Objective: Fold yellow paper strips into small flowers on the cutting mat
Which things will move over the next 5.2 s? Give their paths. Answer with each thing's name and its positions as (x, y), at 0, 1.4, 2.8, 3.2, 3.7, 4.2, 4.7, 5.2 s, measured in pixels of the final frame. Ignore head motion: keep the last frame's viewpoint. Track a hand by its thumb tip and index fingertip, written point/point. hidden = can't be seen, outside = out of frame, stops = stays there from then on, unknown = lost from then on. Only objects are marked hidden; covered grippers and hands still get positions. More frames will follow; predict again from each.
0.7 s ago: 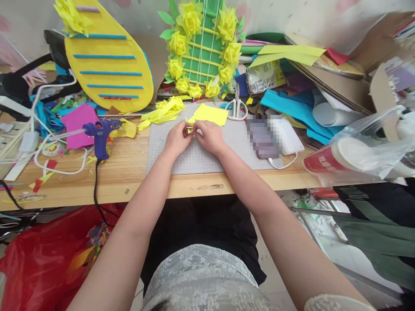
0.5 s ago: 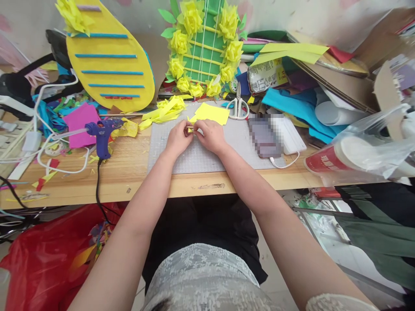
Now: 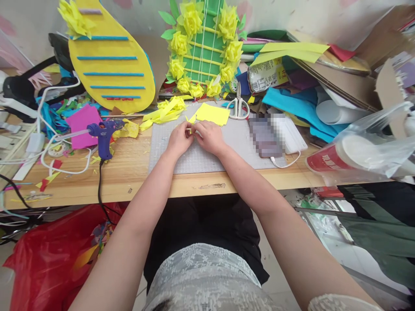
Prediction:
left hand: (190, 136)/(193, 131) (196, 129)/(196, 123) (189, 133)/(195, 126) (189, 135)/(195, 133) (192, 131)/(191, 123) (195, 132)/(188, 124) (195, 133)/(190, 127) (192, 133)/(193, 132)
right hand: (194, 132)/(191, 133) (197, 127)/(203, 125) (199, 129)/(197, 122) (199, 134)/(195, 123) (197, 131)/(198, 123) (199, 126)/(202, 128) (195, 129)/(201, 133) (197, 128)/(199, 131)

